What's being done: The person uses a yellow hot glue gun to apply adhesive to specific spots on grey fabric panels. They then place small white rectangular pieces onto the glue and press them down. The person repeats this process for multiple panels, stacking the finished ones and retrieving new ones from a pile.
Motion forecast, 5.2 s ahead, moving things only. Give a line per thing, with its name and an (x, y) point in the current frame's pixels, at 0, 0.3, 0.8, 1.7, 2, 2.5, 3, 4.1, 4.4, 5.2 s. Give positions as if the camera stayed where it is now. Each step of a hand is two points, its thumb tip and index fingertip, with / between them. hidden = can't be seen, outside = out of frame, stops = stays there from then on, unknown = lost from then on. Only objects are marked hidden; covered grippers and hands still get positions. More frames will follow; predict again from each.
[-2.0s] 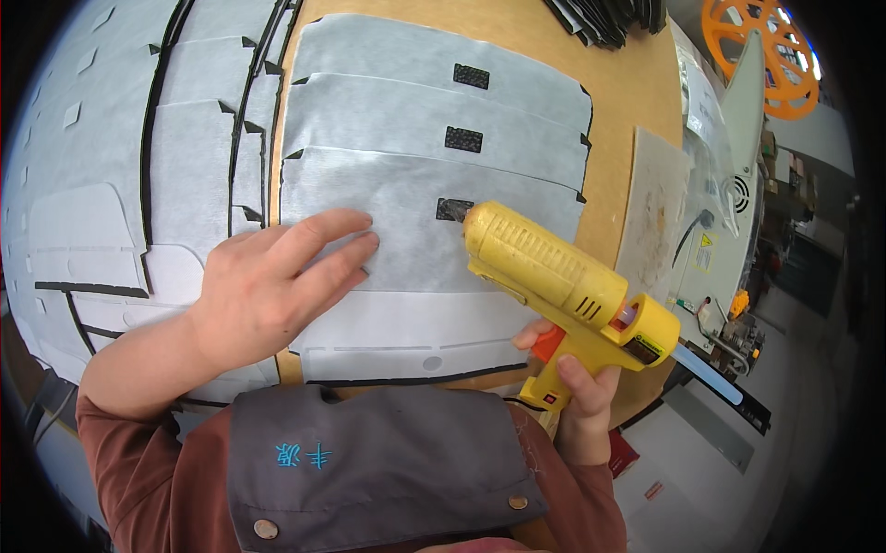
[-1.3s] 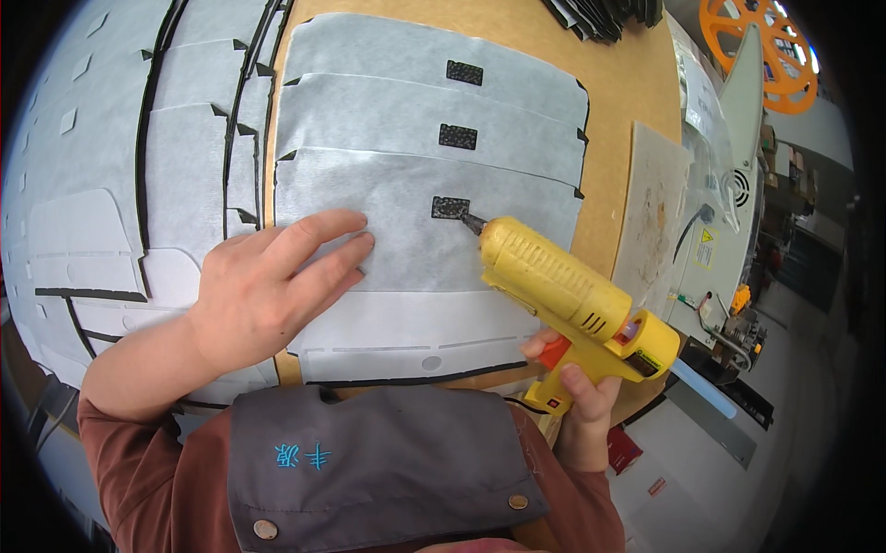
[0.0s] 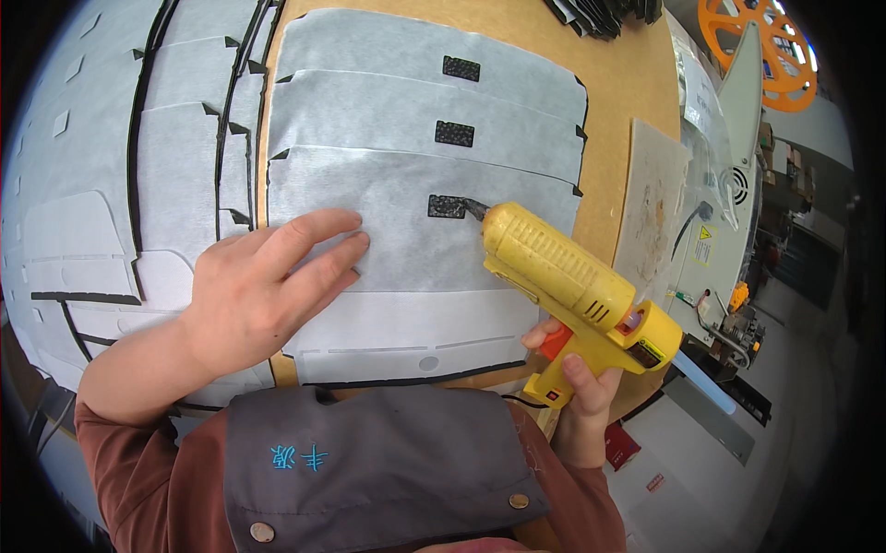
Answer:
yellow hot glue gun: (581, 294) (582, 300) (582, 296) (585, 296) (571, 292) (572, 308) (583, 301) (663, 269) (650, 258) (651, 279)
right hand: (561, 362)/(573, 295) (562, 365)/(572, 300) (559, 363)/(570, 298) (570, 358)/(570, 295) (553, 365)/(564, 291) (554, 372)/(563, 305) (562, 366)/(571, 300) (662, 299)/(640, 275) (652, 274)/(637, 255) (469, 366)/(478, 359)

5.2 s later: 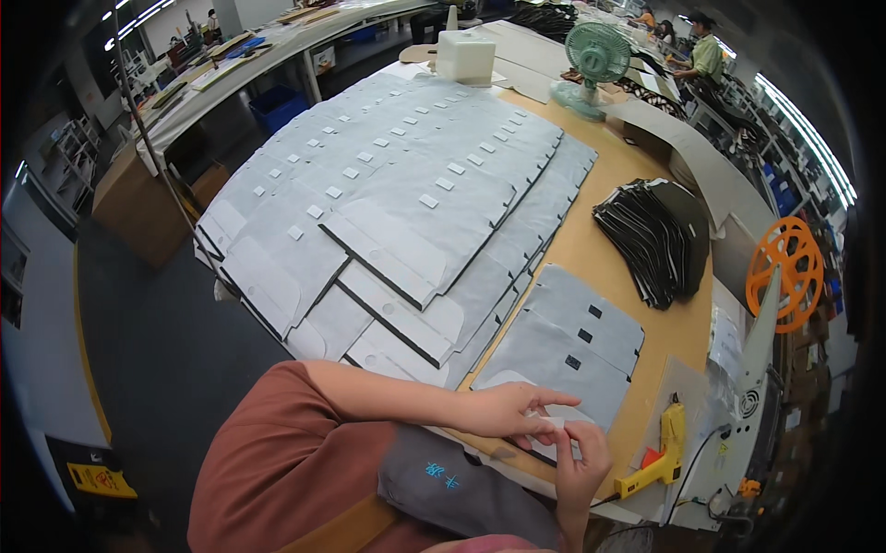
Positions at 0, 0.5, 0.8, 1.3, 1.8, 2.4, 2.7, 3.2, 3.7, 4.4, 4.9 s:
small white rectangular piece: (554, 423) (557, 421) (555, 417) (553, 409) (576, 358) stops
left hand: (554, 426)/(574, 404) (549, 415)/(558, 411) (547, 423)/(557, 421) (540, 414)/(535, 414) (552, 348)/(559, 341) (544, 362)/(566, 358) (545, 362)/(570, 356) (539, 363)/(564, 359) (538, 365)/(562, 359) (536, 362)/(558, 360) (534, 354)/(557, 352)
right hand: (556, 434)/(564, 426) (556, 432)/(565, 430) (538, 432)/(546, 431) (558, 416)/(556, 416) (578, 367)/(581, 376) (575, 367)/(576, 376) (582, 377)/(596, 367) (559, 393)/(573, 368) (557, 392)/(572, 366) (554, 384)/(569, 362) (607, 407)/(627, 401)

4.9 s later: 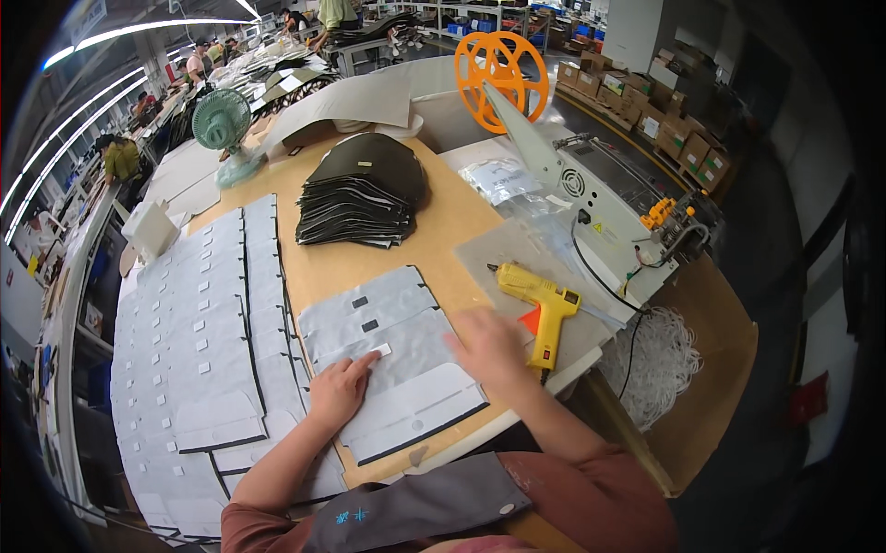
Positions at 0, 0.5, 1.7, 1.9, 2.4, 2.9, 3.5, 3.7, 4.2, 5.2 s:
yellow hot glue gun: (544, 299) (543, 300) (500, 207) (442, 282) (432, 305) (434, 309) (440, 307) (438, 307) (438, 303) (447, 306)
left hand: (366, 373)/(375, 355) (378, 379)/(383, 363) (370, 473)/(367, 473) (366, 426)/(367, 414) (356, 397)/(343, 359) stops
right hand: (449, 342)/(458, 320) (529, 327)/(553, 320) (519, 255)/(495, 225) (471, 321)/(450, 288) (452, 337)/(440, 313) (455, 340)/(441, 315) (460, 340)/(448, 314) (457, 336)/(446, 313) (455, 332)/(449, 313) (464, 335)/(458, 314)

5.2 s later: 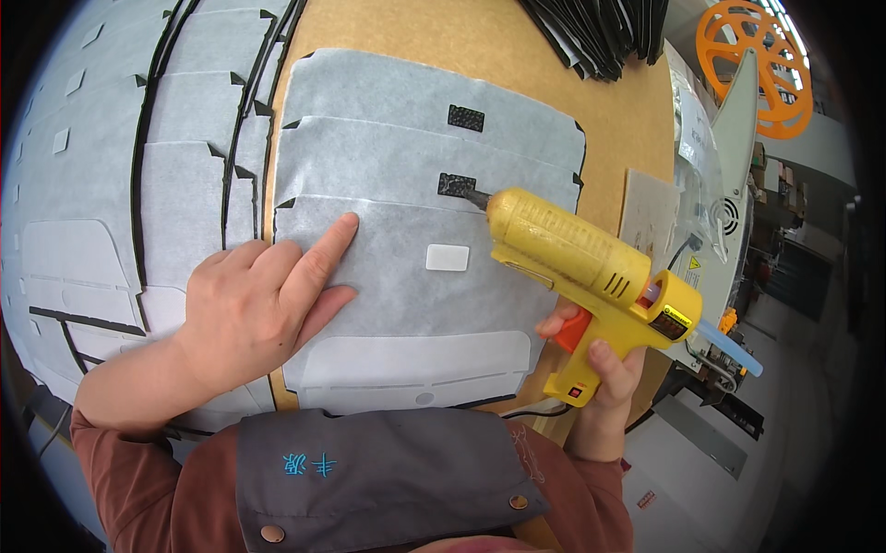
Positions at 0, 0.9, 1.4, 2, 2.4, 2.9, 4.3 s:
yellow hot glue gun: (599, 275) (597, 277) (582, 259) (597, 265) (596, 266) (595, 266) (582, 263)
right hand: (590, 347)/(587, 277) (588, 344)/(586, 277) (576, 335)/(573, 266) (590, 336)/(592, 269) unknown

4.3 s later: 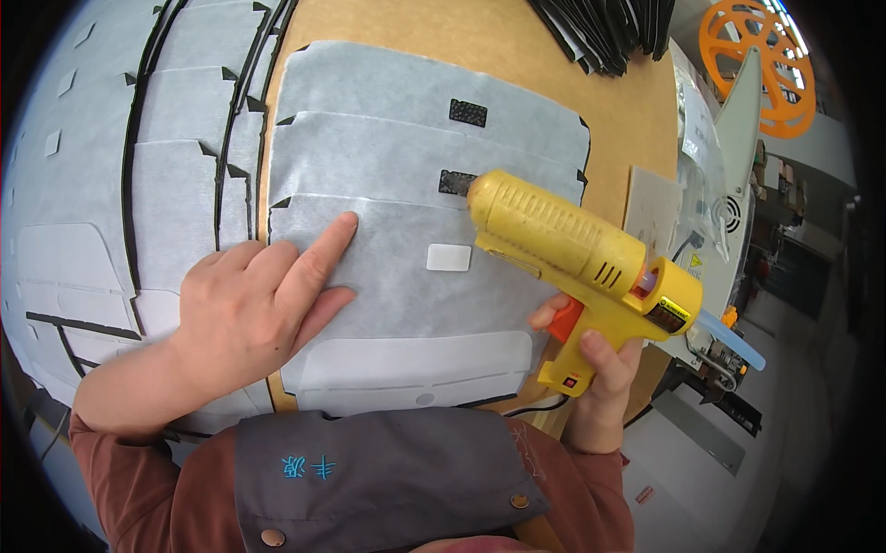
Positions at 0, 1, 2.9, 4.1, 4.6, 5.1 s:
yellow hot glue gun: (588, 264) (599, 275) (638, 312) stops
small white rectangular piece: hidden hidden (419, 431) (454, 170) (459, 183) (459, 183)
left hand: (321, 295)/(349, 214) (318, 294)/(346, 213) (404, 423)/(432, 377) (407, 190)/(437, 175) stops
right hand: (584, 338)/(577, 266) (592, 342)/(588, 274) (436, 420)/(448, 415) (467, 165)/(481, 165) (462, 233)/(471, 186) (461, 222)/(467, 174)

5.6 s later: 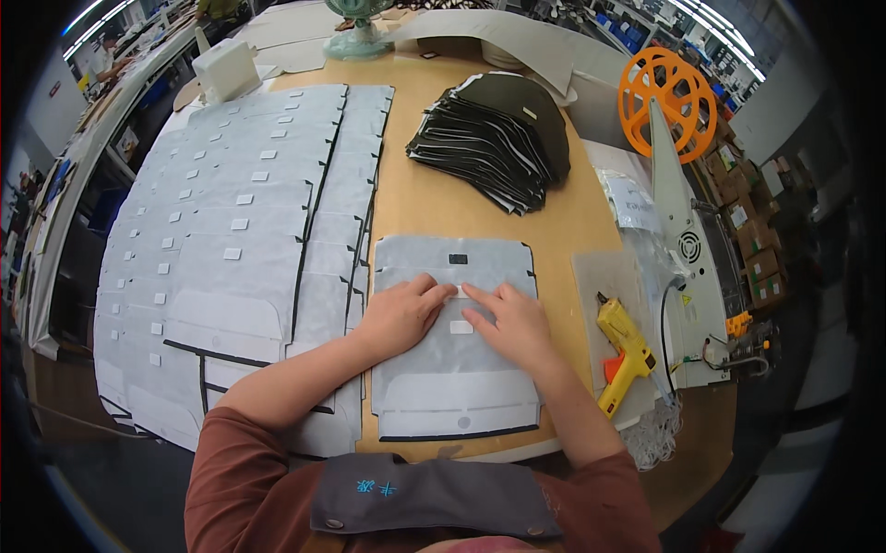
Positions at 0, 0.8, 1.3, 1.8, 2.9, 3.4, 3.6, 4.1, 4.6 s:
yellow hot glue gun: (629, 351) (628, 352) (628, 344) (761, 259) (534, 271) (527, 271) (527, 270) (530, 269) (534, 267)
left hand: (437, 309)/(451, 295) (445, 314)/(457, 292) (506, 413)/(499, 403) (494, 451)/(494, 454) (391, 340)/(399, 310) stops
right hand: (470, 314)/(469, 286) (620, 370)/(636, 378) (621, 358)/(619, 352) (749, 280)/(739, 259) (545, 312)/(540, 273) (541, 309)/(535, 275) (542, 308)/(534, 278) (543, 308)/(535, 277) (548, 303)/(540, 276)

